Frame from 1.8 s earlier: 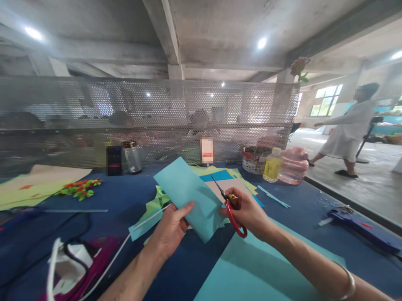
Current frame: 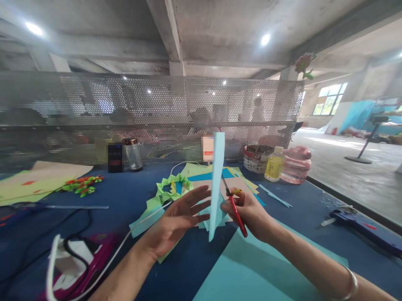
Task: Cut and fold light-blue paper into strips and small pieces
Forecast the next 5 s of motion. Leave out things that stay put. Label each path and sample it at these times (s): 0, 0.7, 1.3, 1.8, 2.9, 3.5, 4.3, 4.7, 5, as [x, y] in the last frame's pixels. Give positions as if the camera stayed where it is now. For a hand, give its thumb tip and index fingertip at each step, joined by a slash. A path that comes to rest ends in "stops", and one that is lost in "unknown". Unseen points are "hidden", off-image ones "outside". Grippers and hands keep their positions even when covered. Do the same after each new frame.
folded light-blue paper: [217, 184] [183, 187] [169, 178] [171, 180] [173, 180] [173, 181] [177, 183] [181, 186] [180, 186]
red and yellow handled scissors: [233, 204] [231, 206] [229, 217] stops
left hand: [203, 215]/[209, 189] [205, 206]/[205, 198] [192, 196]/[191, 189] [193, 198]/[192, 190] [194, 199]/[195, 192] [193, 195]/[193, 190] [198, 199]/[198, 194] [199, 201]/[200, 194] [201, 201]/[200, 195]
right hand: [221, 205]/[229, 196] [217, 204]/[224, 199] [217, 217]/[216, 218] [215, 219]/[216, 221] [214, 216]/[227, 227] [212, 220]/[225, 227] [213, 219]/[225, 230] stops

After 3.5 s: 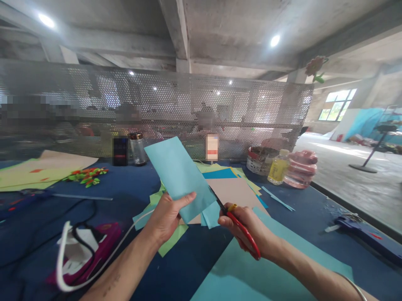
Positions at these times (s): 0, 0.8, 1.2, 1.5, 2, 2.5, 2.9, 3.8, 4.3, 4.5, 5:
folded light-blue paper: [180, 177] [183, 180] [186, 183] [186, 182] [187, 183] [192, 186] [192, 187] [198, 193] [198, 193] [201, 197] [204, 199]
left hand: [199, 192]/[198, 187] [203, 197]/[203, 192] [205, 198]/[204, 192] [206, 199]/[205, 193] [206, 199]/[206, 193] [210, 202]/[210, 193] [210, 202]/[210, 193] [217, 209]/[217, 200] [217, 209]/[218, 200] [218, 213]/[219, 202] [222, 215]/[221, 202]
right hand: [216, 218]/[228, 226] [219, 218]/[229, 229] [219, 216]/[231, 230] [218, 215]/[230, 230] [220, 216]/[231, 229] [221, 214]/[232, 229] [221, 213]/[233, 231] [224, 210]/[234, 228] [223, 211]/[235, 228] [222, 210]/[235, 226] [224, 208]/[234, 223]

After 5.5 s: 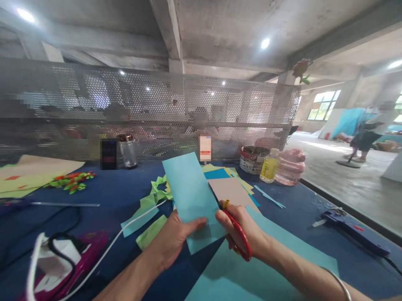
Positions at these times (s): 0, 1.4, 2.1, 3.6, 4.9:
folded light-blue paper: [194, 201] [186, 210] [190, 213] [192, 216] [198, 223]
red and yellow handled scissors: [229, 214] [225, 223] stops
left hand: [211, 217]/[213, 204] [193, 196]/[190, 189] [197, 198]/[196, 191] [197, 200]/[196, 193] [202, 205]/[203, 194]
right hand: [212, 209]/[225, 224] [206, 225]/[225, 230] [208, 219]/[224, 230] [208, 214]/[223, 228] [213, 214]/[227, 229]

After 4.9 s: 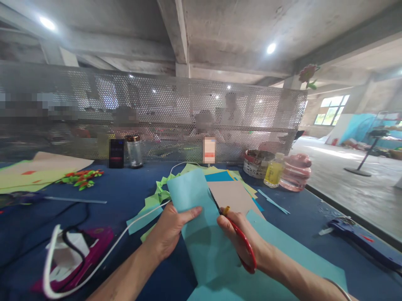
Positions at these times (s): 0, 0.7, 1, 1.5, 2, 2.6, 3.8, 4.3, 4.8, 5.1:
folded light-blue paper: [202, 224] [204, 229] [206, 232] [206, 234] [211, 236] [210, 236] [214, 240] [215, 240] [217, 243] [217, 243]
red and yellow handled scissors: [231, 222] [231, 221] [232, 220] [232, 220] [233, 218] [234, 219] [235, 217] stops
left hand: [206, 206]/[207, 196] [209, 209]/[211, 200] [211, 212]/[213, 201] [211, 211]/[213, 202] [215, 217]/[215, 203] [215, 218]/[216, 203] [220, 224]/[221, 208] [220, 226]/[222, 209] [223, 230]/[225, 211] [223, 231]/[225, 211]
right hand: [218, 215]/[230, 231] [218, 215]/[231, 230] [219, 214]/[233, 228] [218, 212]/[233, 228] [220, 212]/[235, 229] [220, 210]/[235, 228] [223, 208]/[235, 229] [222, 208]/[236, 225] [225, 204]/[238, 223] [224, 206]/[236, 225]

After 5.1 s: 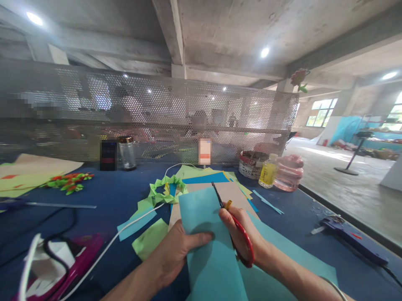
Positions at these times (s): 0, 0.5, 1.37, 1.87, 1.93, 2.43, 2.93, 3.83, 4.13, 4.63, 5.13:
folded light-blue paper: [211, 247] [206, 241] [198, 239] [193, 225] [191, 219] [192, 213] [193, 226] [196, 203] [195, 205] [192, 203] [190, 199]
red and yellow handled scissors: [231, 217] [245, 201] [242, 198] [226, 219] [225, 216] [230, 209] [226, 217] [233, 205] [230, 207] [230, 208] [228, 213]
left hand: [217, 234]/[219, 213] [212, 225]/[213, 214] [203, 217]/[203, 210] [197, 206]/[196, 201] [194, 203]/[194, 199] [152, 181]/[167, 175] [191, 198]/[197, 197] [191, 199]/[192, 196] [173, 185]/[175, 185] [201, 210]/[203, 200] [206, 211]/[207, 206]
right hand: [218, 208]/[231, 227] [233, 184]/[234, 200] [229, 192]/[233, 192] [208, 225]/[218, 218] [208, 224]/[217, 218] [212, 212]/[219, 206] [212, 227]/[214, 216] [217, 207]/[224, 200] [216, 211]/[222, 202] [213, 210]/[221, 201] [209, 213]/[219, 205]

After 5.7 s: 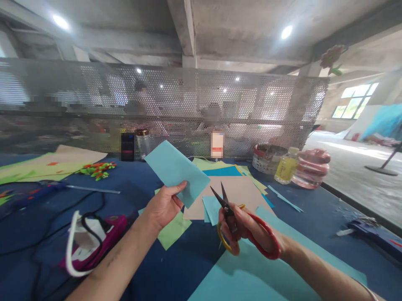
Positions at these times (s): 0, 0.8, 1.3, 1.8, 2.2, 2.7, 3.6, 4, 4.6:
folded light-blue paper: [178, 171] [180, 174] [182, 174] [190, 178] [187, 175] [188, 176] [192, 180] [197, 185] [199, 186]
red and yellow handled scissors: [236, 224] [237, 225] [238, 224] [239, 224] [240, 223] [240, 225] [241, 224] [242, 225] [244, 221]
left hand: [186, 182]/[186, 171] [188, 183]/[189, 175] [190, 184]/[192, 176] [198, 191]/[199, 185] [199, 191]/[200, 187] [201, 194]/[202, 189] [202, 197]/[204, 192] [207, 202]/[210, 194] [209, 206]/[213, 196]
right hand: [232, 205]/[222, 225] [233, 207]/[223, 228] [234, 205]/[223, 226] [239, 206]/[224, 231] [243, 205]/[227, 230] [243, 208]/[228, 235] [245, 210]/[217, 202] [247, 211]/[216, 199] [250, 206]/[218, 194]

